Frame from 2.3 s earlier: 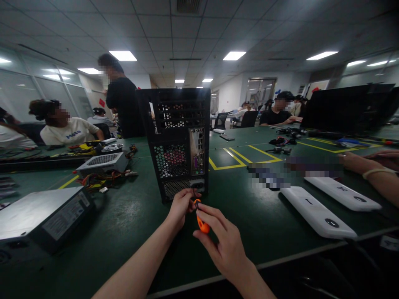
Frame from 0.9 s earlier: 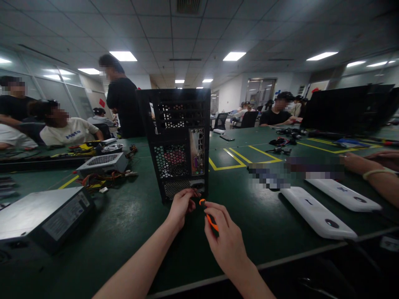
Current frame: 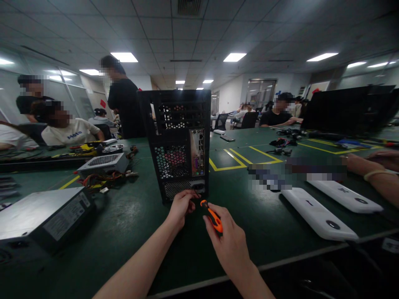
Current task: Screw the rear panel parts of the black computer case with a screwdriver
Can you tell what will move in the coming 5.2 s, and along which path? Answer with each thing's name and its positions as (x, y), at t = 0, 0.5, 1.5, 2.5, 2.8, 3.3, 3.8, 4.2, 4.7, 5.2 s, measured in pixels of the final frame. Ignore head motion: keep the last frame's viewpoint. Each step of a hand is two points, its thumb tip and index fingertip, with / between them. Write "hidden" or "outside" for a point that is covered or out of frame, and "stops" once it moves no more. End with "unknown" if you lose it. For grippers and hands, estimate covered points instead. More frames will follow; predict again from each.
right hand: (209, 219)/(207, 207) (209, 222)/(201, 218) (208, 223)/(199, 223) (211, 218)/(208, 207) (212, 218)/(210, 207) (210, 217)/(209, 211) (206, 220)/(208, 209) (212, 224)/(203, 223) (212, 219)/(209, 211) (206, 220)/(202, 214)

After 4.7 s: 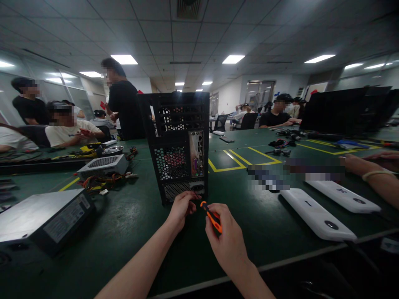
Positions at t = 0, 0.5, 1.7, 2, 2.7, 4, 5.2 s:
orange and black screwdriver: (209, 214) (208, 216) (212, 213) (223, 211) (221, 211) stops
right hand: (211, 219)/(208, 212) (205, 221)/(202, 215) (214, 220)/(208, 217) (222, 217)/(220, 215) (222, 216)/(218, 215) (219, 220)/(213, 223) (215, 216)/(215, 208)

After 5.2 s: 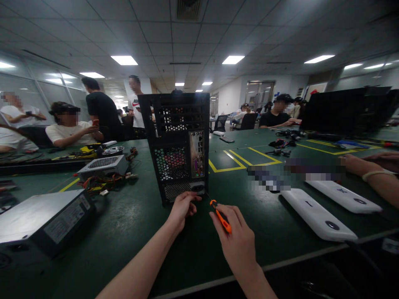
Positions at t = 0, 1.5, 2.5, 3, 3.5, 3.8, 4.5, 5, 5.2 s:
right hand: (216, 217)/(215, 209) (219, 216)/(217, 209) (217, 221)/(210, 211) (218, 217)/(213, 206) (222, 210)/(225, 206) (225, 213)/(224, 213) (223, 216)/(218, 209) (223, 213)/(221, 207) (220, 216)/(219, 206)

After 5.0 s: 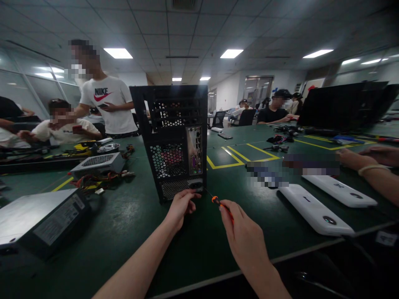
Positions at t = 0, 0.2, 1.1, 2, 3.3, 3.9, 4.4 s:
orange and black screwdriver: (221, 207) (218, 208) (212, 208) (216, 209) (213, 213) (215, 210) (217, 211)
left hand: (195, 194)/(197, 190) (195, 194)/(197, 190) (195, 194)/(197, 191) (195, 195)/(198, 191) (208, 195)/(209, 202) (208, 195)/(210, 201) (200, 194)/(203, 190)
right hand: (222, 211)/(220, 204) (219, 214)/(218, 203) (216, 222)/(210, 209) (216, 216)/(214, 209) (213, 224)/(208, 211) (216, 221)/(213, 210) (217, 218)/(213, 210)

